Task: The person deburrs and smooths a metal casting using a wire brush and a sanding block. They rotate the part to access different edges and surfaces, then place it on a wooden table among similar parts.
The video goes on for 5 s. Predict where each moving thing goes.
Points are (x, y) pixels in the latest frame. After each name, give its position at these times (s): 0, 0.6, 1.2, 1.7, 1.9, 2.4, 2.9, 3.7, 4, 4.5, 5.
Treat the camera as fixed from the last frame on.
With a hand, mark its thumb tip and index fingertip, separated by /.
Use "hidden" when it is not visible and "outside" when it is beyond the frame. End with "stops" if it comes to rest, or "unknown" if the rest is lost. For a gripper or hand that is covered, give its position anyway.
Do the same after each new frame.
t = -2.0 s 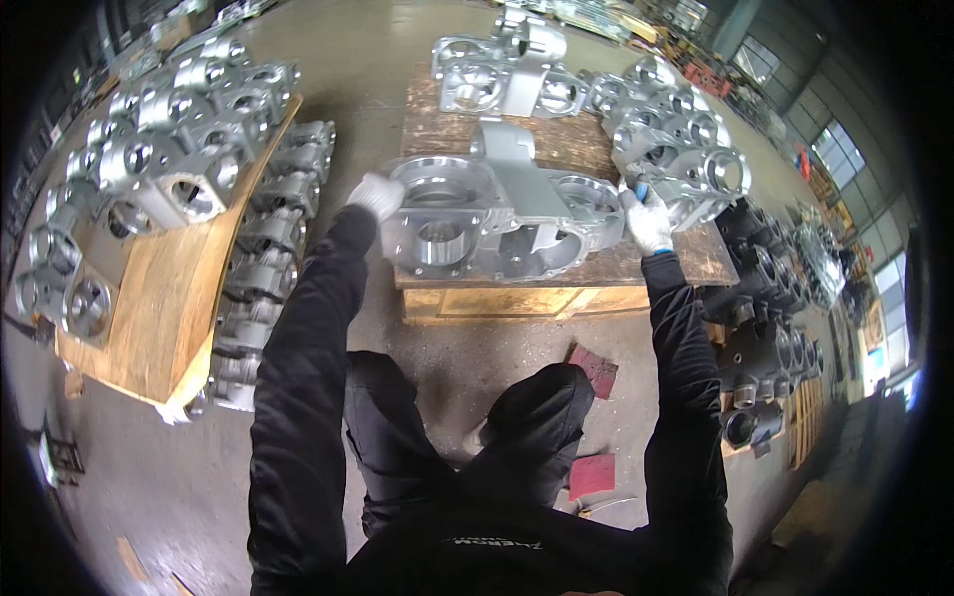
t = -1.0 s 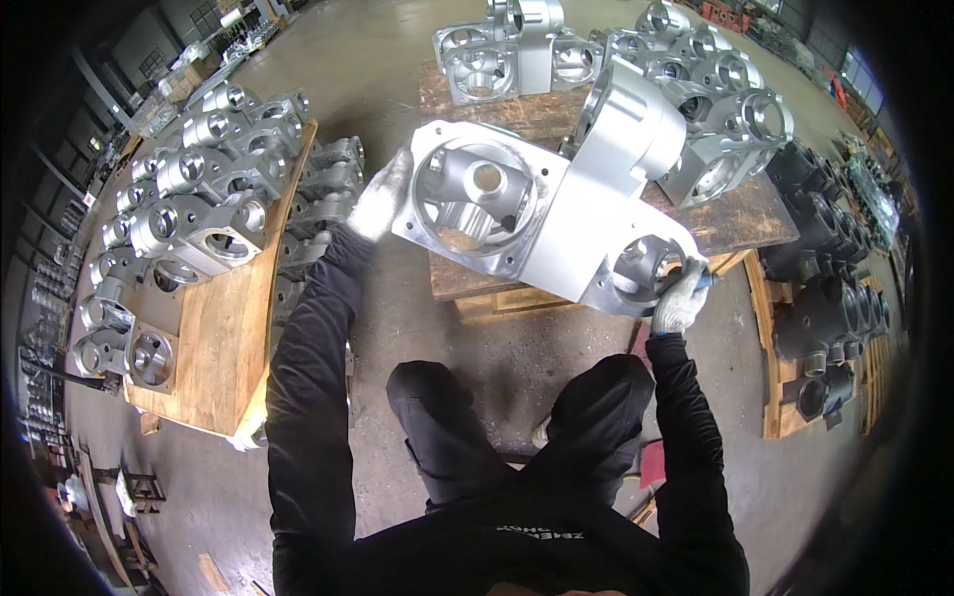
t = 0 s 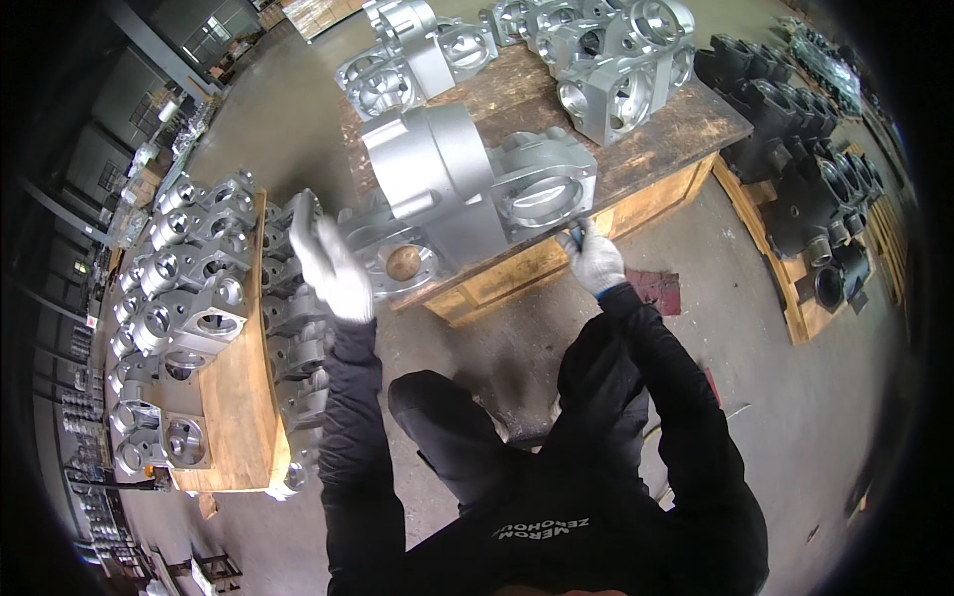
silver metal casting: (455, 201) (463, 199) (471, 195) (471, 196) (471, 197) (454, 185) (443, 198) (442, 201) (444, 202) (443, 198) (423, 182)
blue-handled deburring tool: (577, 237) (562, 247) (572, 184) (569, 243) (548, 242) (577, 258) (565, 233) (580, 227) (576, 262) (449, 165) (425, 213)
left hand: (320, 226)/(306, 204) (419, 108)/(409, 104) (415, 104)/(406, 98) (407, 103)/(399, 99) (413, 103)/(397, 97) (365, 105)/(363, 95) (340, 101)/(339, 104) (342, 103)/(349, 102) (343, 103)/(350, 101) (362, 98)/(360, 94) (368, 95)/(368, 96)
right hand: (564, 231)/(579, 219) (550, 236)/(558, 242) (551, 186)/(549, 196) (558, 231)/(558, 235) (537, 232)/(544, 229) (583, 229)/(586, 213) (566, 242)/(570, 229) (561, 240)/(558, 232) (556, 262)/(554, 259) (456, 176)/(456, 159) (425, 214)/(434, 199)

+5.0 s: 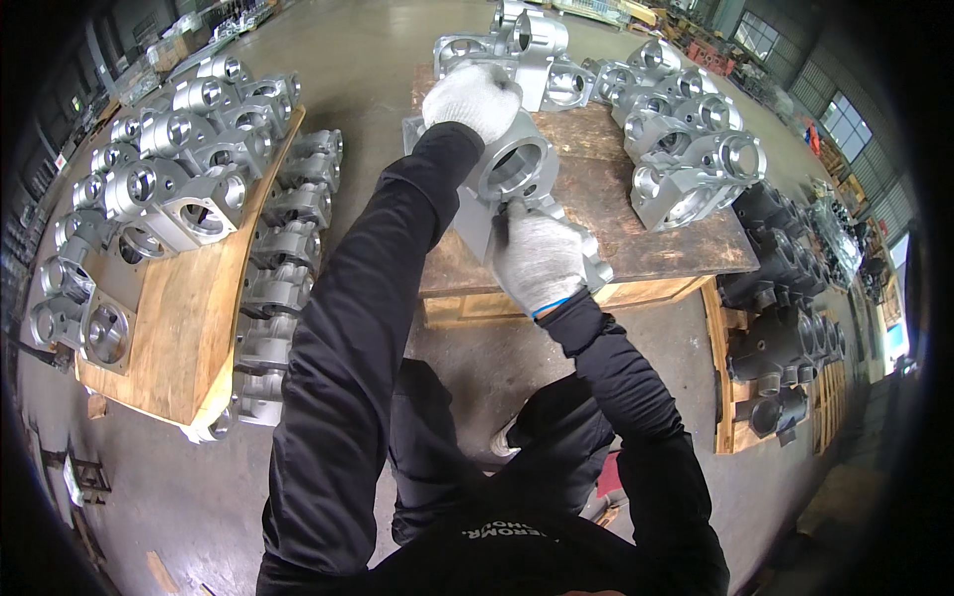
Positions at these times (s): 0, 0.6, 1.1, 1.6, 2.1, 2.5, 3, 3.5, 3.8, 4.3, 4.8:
silver metal casting: (499, 191) (515, 214) (517, 220) (505, 237) (504, 207) (499, 209) (503, 211) (510, 215) stops
blue-handled deburring tool: (502, 223) (560, 185) (612, 223) (573, 327) (511, 321) (504, 322) (522, 298) (532, 328) (550, 282) (547, 289) (543, 306)
left hand: (511, 87)/(502, 87) (509, 87)/(502, 82) (486, 83)/(445, 66) (499, 103)/(476, 89) (478, 117)/(439, 81) (452, 190)/(423, 199) (458, 195)/(426, 209) (459, 198)/(437, 204) (456, 195)/(437, 203) stops
right hand: (504, 225)/(516, 215) (540, 180)/(547, 185) (594, 217)/(593, 215) (563, 318)/(559, 308) (497, 325)/(508, 303) (495, 321)/(501, 307) (506, 302)/(507, 292) (518, 327)/(525, 314) (548, 293)/(554, 281) (534, 287)/(534, 291) (536, 302)/(532, 299)

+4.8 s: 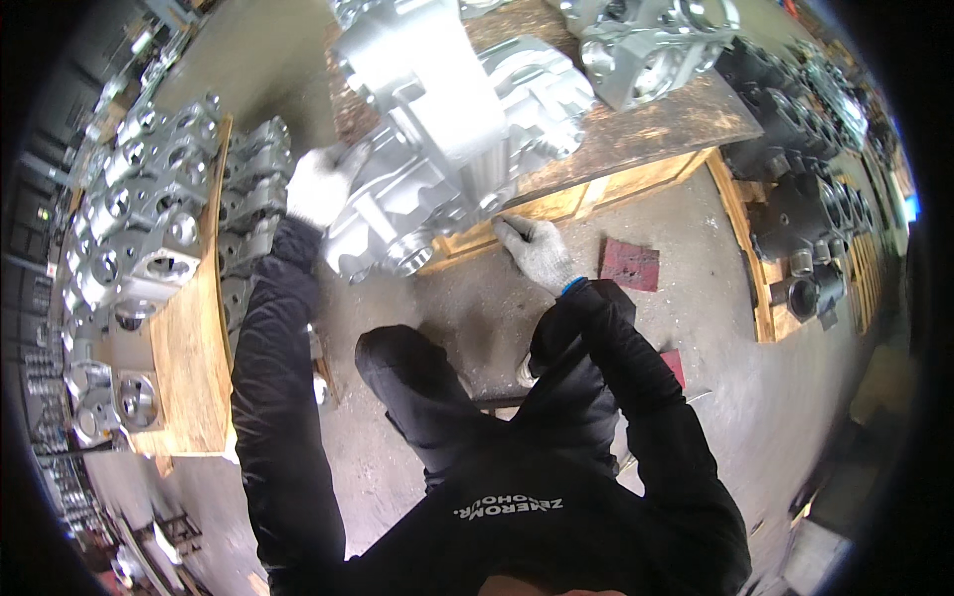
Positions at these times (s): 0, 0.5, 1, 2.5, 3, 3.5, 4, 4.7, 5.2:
silver metal casting: (444, 142) (446, 145) (435, 145) (438, 123) (443, 122) (442, 126) (434, 120) stops
blue-handled deburring tool: (514, 228) (600, 164) (597, 140) (557, 206) (522, 263) (559, 224) (502, 74) (408, 42) (476, 63)
left hand: (366, 148)/(357, 165) (359, 152)/(356, 166) (355, 152)/(352, 169) (391, 14)/outside (396, 14)/outside (405, 7)/outside outside outside outside
right hand: (503, 226)/(502, 222) (587, 156)/(591, 151) (582, 143)/(584, 141) (554, 211)/(559, 196) (511, 255)/(514, 248) (536, 220)/(531, 213) (497, 76)/(504, 67) (407, 55)/(421, 53) (463, 63)/(464, 59)

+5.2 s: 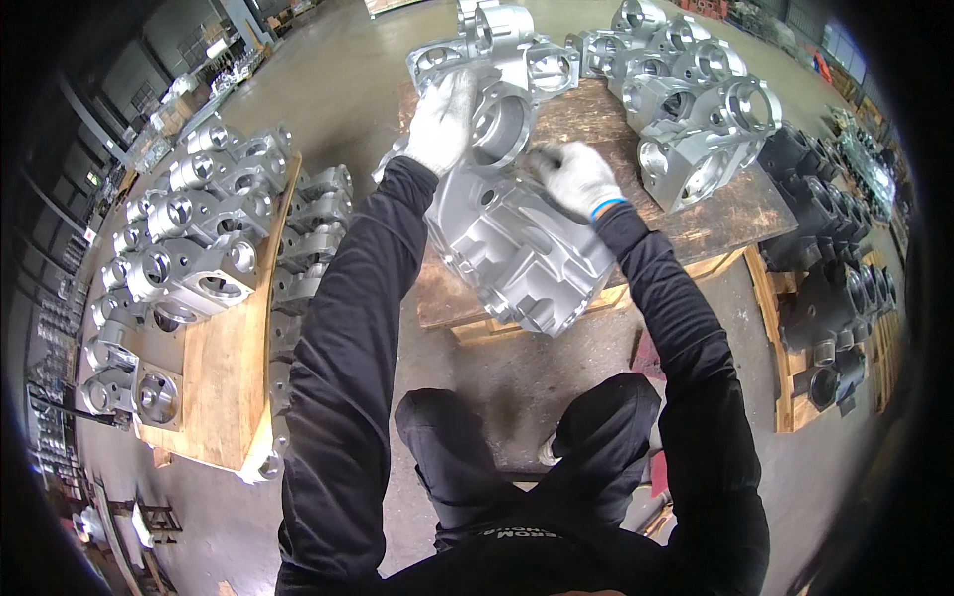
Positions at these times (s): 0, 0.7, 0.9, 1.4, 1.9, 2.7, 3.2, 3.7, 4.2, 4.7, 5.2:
silver metal casting: (504, 216) (485, 239) (487, 238) (485, 240) (512, 258) (508, 242) (497, 250) (497, 247) (497, 251) stops
blue-handled deburring tool: (546, 159) (561, 226) (532, 202) (552, 248) (575, 304) (551, 322) (514, 334) (501, 322) hidden hidden hidden
left hand: (464, 84)/(472, 75) (486, 119)/(471, 87) (485, 119)/(471, 86) (479, 118)/(465, 91) (547, 220)/(555, 184) (566, 255)/(552, 261) (532, 312)/(526, 319) (526, 321)/(527, 322) (529, 316)/(532, 316) (540, 315)/(543, 311) (542, 317)/(542, 318)
right hand: (534, 159)/(534, 153) (546, 229)/(547, 218) (529, 209)/(525, 192) (552, 256)/(546, 237) (587, 326)/(582, 307) (551, 330)/(551, 324) (503, 335)/(504, 332) (489, 316)/(483, 312) (495, 316)/(501, 314) stops

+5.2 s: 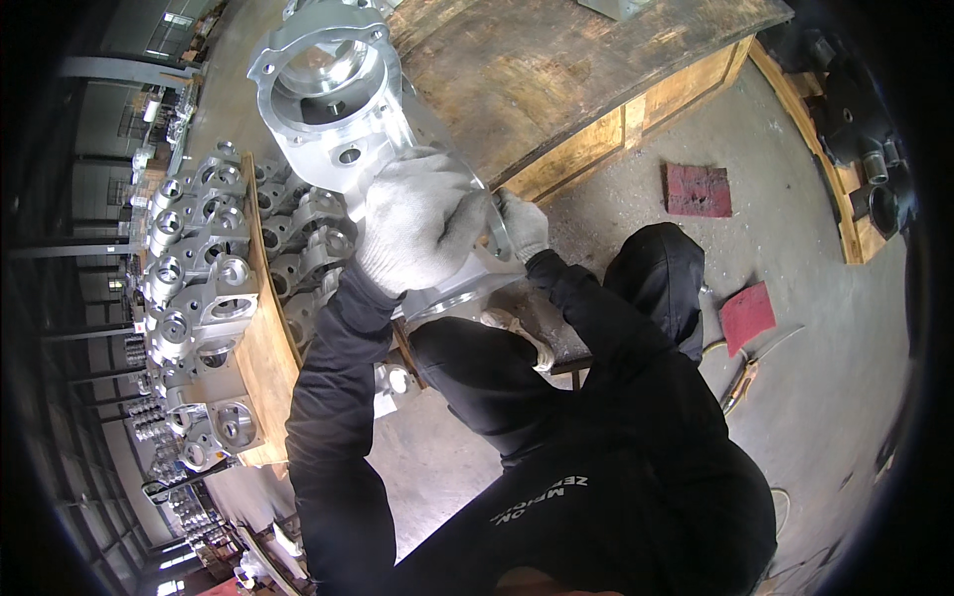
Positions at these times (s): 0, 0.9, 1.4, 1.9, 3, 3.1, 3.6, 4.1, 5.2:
silver metal casting: (380, 161) (380, 159) (384, 162) (383, 161) (394, 133) (407, 115) (436, 96) stops
blue-handled deburring tool: hidden hidden hidden hidden (591, 238) (607, 200) (611, 156) (601, 159) (593, 214)
left hand: (472, 205)/(474, 205) (473, 205)/(466, 212) (472, 198)/(469, 204) (473, 190)/(463, 199) (486, 77)/(463, 116) (508, 40)/(477, 81) (536, 38)/(499, 71) (538, 36)/(498, 69) (537, 31)/(511, 71)
right hand: (486, 209)/(496, 201) (483, 206)/(492, 199) (485, 221)/(497, 216) (505, 255)/(520, 250) (558, 201)/(560, 208) (572, 169)/(572, 177) (580, 168)/(585, 158) (574, 171)/(579, 154) (559, 222)/(573, 210)

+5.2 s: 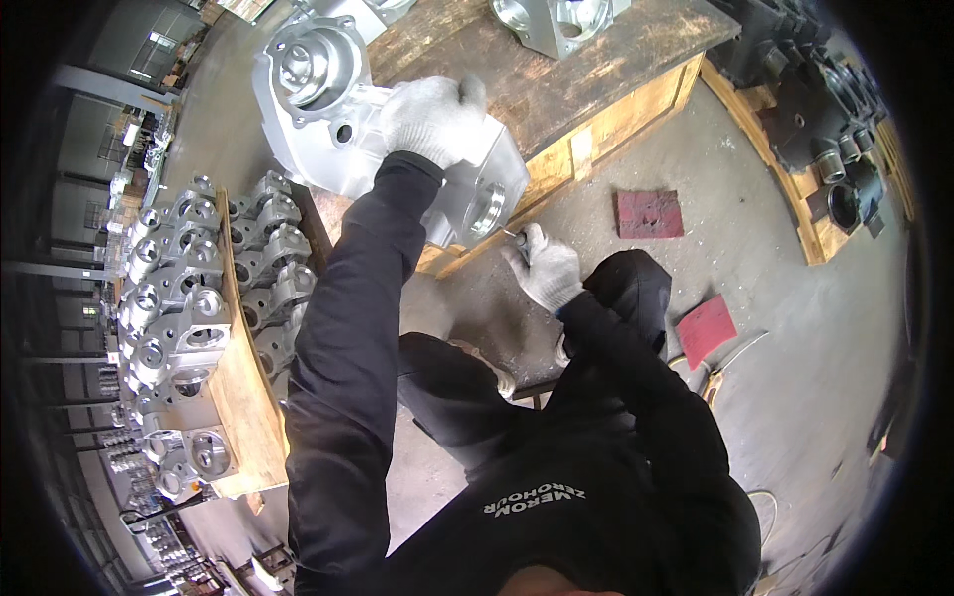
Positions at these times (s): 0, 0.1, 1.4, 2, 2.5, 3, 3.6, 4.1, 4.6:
silver metal casting: (388, 142) (387, 140) (359, 147) (364, 171) (387, 228) (369, 164) (372, 153) stops
blue-handled deburring tool: (520, 241) (519, 244) (660, 358) (660, 334) (660, 313) (660, 313) hidden hidden hidden
red abrasive pad: (705, 329) (705, 329) (705, 329) (705, 329) (706, 318) (731, 279) (510, 324) (471, 339) (469, 292)
left hand: (473, 79)/(453, 116) (476, 80)/(454, 116) (494, 126)/(470, 149) (464, 126)/(453, 142) (402, 175)/(416, 144) (456, 136)/(447, 103) (539, 291)/(516, 257) (482, 296)/(513, 262) (435, 213)/(427, 199)
right hand: (504, 253)/(517, 240) (512, 250)/(525, 237) (671, 322)/(677, 316) (641, 358)/(660, 354) (669, 355)/(704, 327) (738, 294)/(744, 289) (598, 276)/(615, 234) (514, 310)/(528, 256) (542, 269)/(508, 251)

